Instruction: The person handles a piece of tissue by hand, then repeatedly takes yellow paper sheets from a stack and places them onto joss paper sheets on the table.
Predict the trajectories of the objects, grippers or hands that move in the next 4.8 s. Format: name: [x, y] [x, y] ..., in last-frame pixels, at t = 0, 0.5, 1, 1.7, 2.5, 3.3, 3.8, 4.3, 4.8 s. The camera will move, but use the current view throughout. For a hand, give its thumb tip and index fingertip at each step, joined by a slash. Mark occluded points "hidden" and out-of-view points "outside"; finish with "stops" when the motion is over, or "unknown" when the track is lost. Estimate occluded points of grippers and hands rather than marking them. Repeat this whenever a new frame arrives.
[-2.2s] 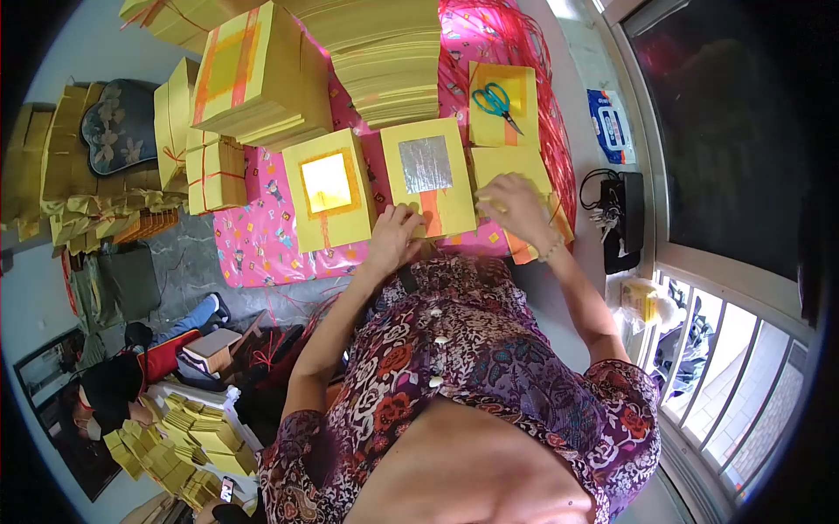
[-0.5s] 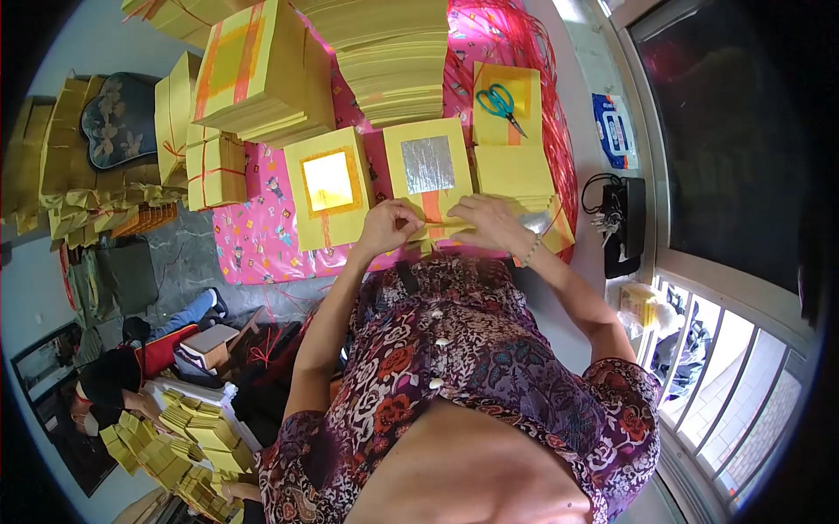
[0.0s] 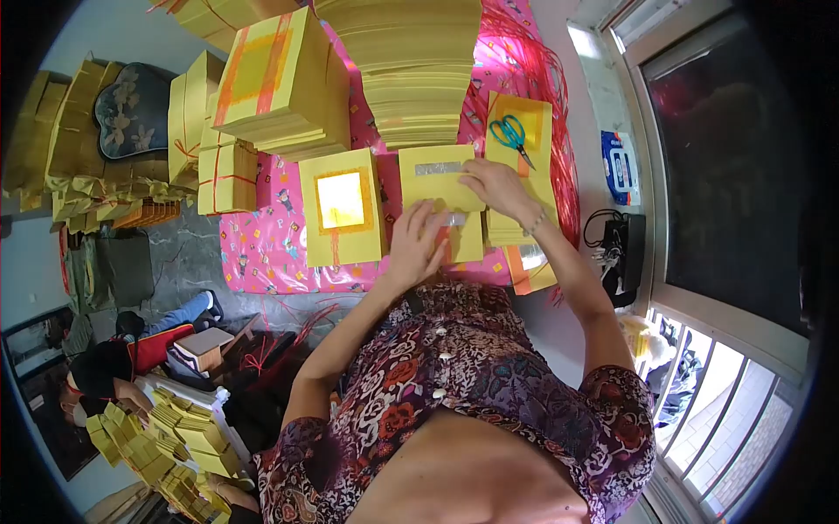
yellow joss paper with silver foil: [438, 181] [438, 172] [438, 173] [438, 174] [436, 175] [438, 175] [439, 166] [495, 176] [516, 204]
left hand: [443, 243]/[444, 210] [455, 221]/[451, 175] [455, 221]/[450, 176] [456, 223]/[450, 177] [462, 229]/[450, 179] [451, 232]/[441, 181] [422, 194]/[435, 173] [468, 208]/[490, 183] [446, 234]/[456, 211]
right hand: [463, 182]/[464, 174] [448, 152]/[447, 142] [433, 156]/[428, 145] [431, 156]/[427, 147] [439, 165]/[438, 155] [456, 200]/[460, 192] [458, 197]/[458, 185] [527, 188]/[532, 171] [545, 214]/[552, 196]

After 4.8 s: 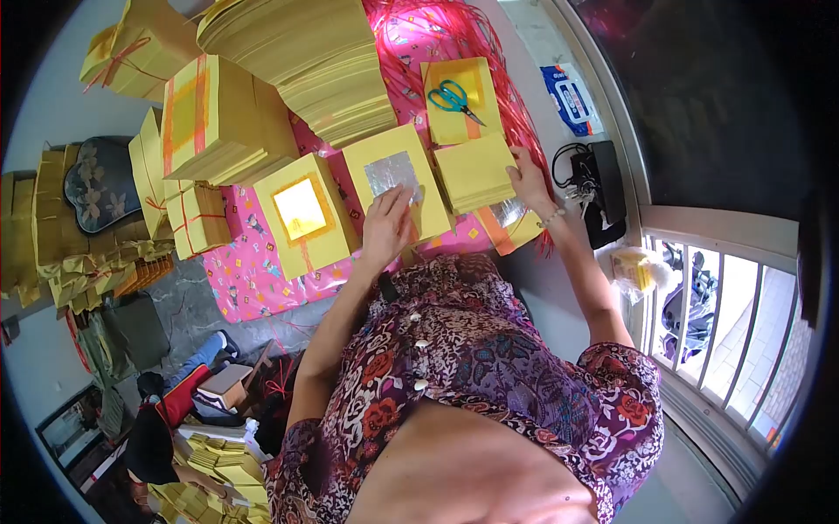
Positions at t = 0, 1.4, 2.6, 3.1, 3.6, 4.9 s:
yellow joss paper with silver foil: [395, 181] [384, 186] [365, 191] [363, 189] [314, 174] [332, 152]
left hand: [407, 215]/[410, 189] [395, 235]/[392, 219] [398, 237]/[392, 235] [398, 236]/[392, 235] [397, 224]/[386, 197] [416, 199]/[395, 158]
right hand: [508, 168]/[510, 148] [481, 174]/[485, 161] [429, 227]/[431, 225] [427, 226]/[431, 223] [407, 165]/[413, 160] [382, 143]/[375, 134]

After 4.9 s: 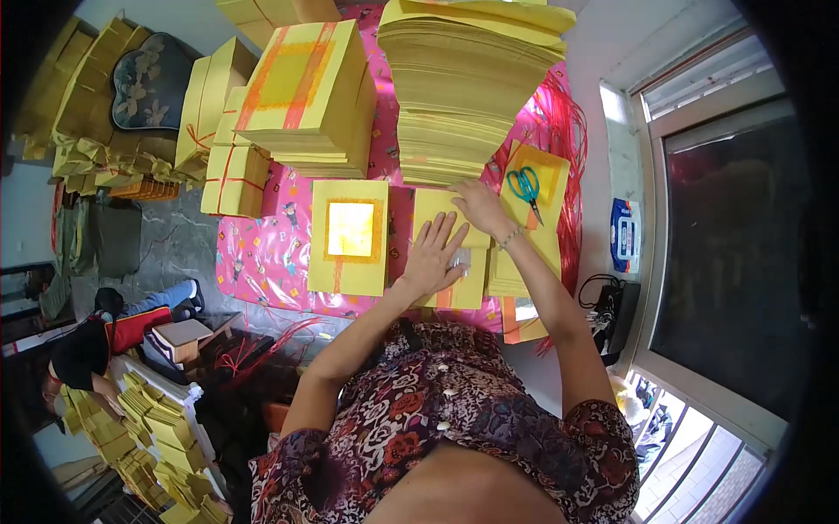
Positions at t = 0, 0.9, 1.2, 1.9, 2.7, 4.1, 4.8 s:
yellow joss paper with silver foil: [451, 217] [451, 221] [452, 219] [452, 212] [523, 243] [509, 251] [521, 251]
left hand: [464, 267]/[464, 224] [466, 275]/[463, 225] [456, 275]/[455, 227] [439, 240]/[454, 218] [499, 268]/[528, 256] [489, 289]/[512, 264] [469, 291]/[486, 261]
right hand: [454, 201]/[451, 190] [466, 247]/[471, 242] [463, 248]/[472, 242] [467, 244]/[477, 234] [544, 255]/[553, 237] [522, 264]/[526, 253] [505, 257]/[509, 248]

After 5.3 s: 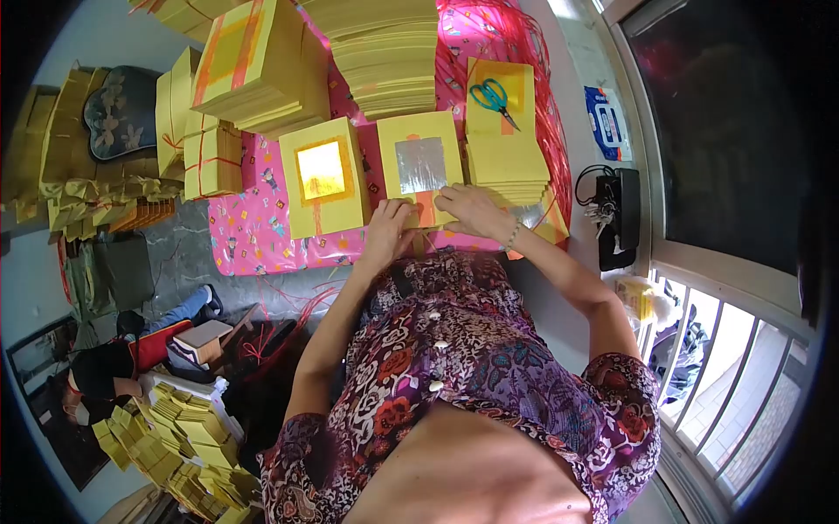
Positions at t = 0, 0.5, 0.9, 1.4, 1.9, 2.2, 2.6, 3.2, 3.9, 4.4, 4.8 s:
yellow joss paper with silver foil: [422, 170] [418, 168] [416, 167] [396, 168] [365, 158] [395, 135] [404, 129] [413, 131] [411, 132] [417, 135] [421, 136]
left hand: [415, 232]/[417, 205] [415, 223]/[412, 217] [415, 220]/[411, 215] [413, 212]/[408, 207] [421, 202]/[411, 171] [444, 191]/[437, 148] [447, 191]/[440, 144] unknown
right hand: [448, 229]/[445, 208] [448, 217]/[451, 213] [447, 216]/[453, 213] [442, 216]/[442, 206] [435, 141]/[436, 135] [430, 120]/[432, 117] [429, 117]/[428, 109] [420, 122]/[412, 114] [421, 124]/[412, 116] [451, 165]/[453, 159] [449, 161]/[455, 160]

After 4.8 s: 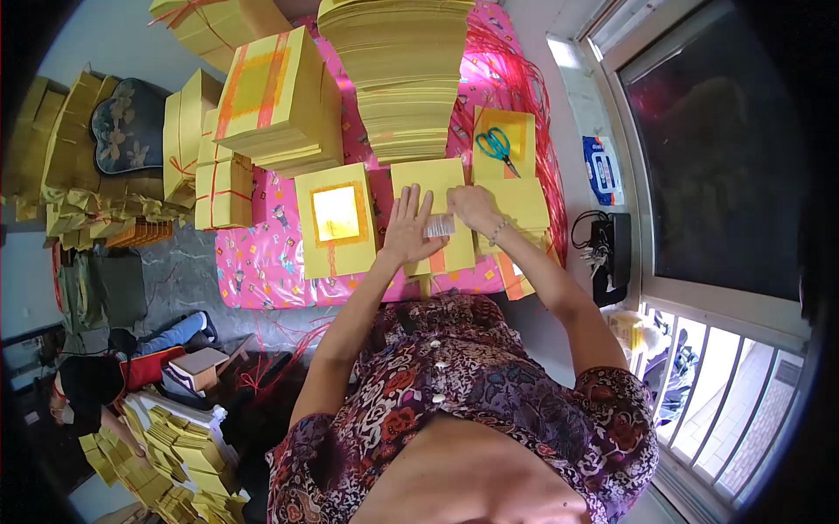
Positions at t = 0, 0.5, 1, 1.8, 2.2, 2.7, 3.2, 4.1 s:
yellow joss paper with silver foil: [427, 187] [429, 182] [425, 171] [488, 203] [483, 216] stops
left hand: [446, 239]/[429, 190] [423, 216]/[423, 183] [398, 174]/[387, 172] [467, 215]/[450, 188] [461, 225]/[457, 196] [463, 239]/[470, 222] stops
right hand: [450, 207]/[456, 207] [448, 206]/[450, 194] [443, 192]/[450, 185] [512, 215]/[522, 196] [506, 232]/[503, 211] [507, 227]/[505, 213] [498, 217]/[500, 223] [503, 220]/[502, 222]

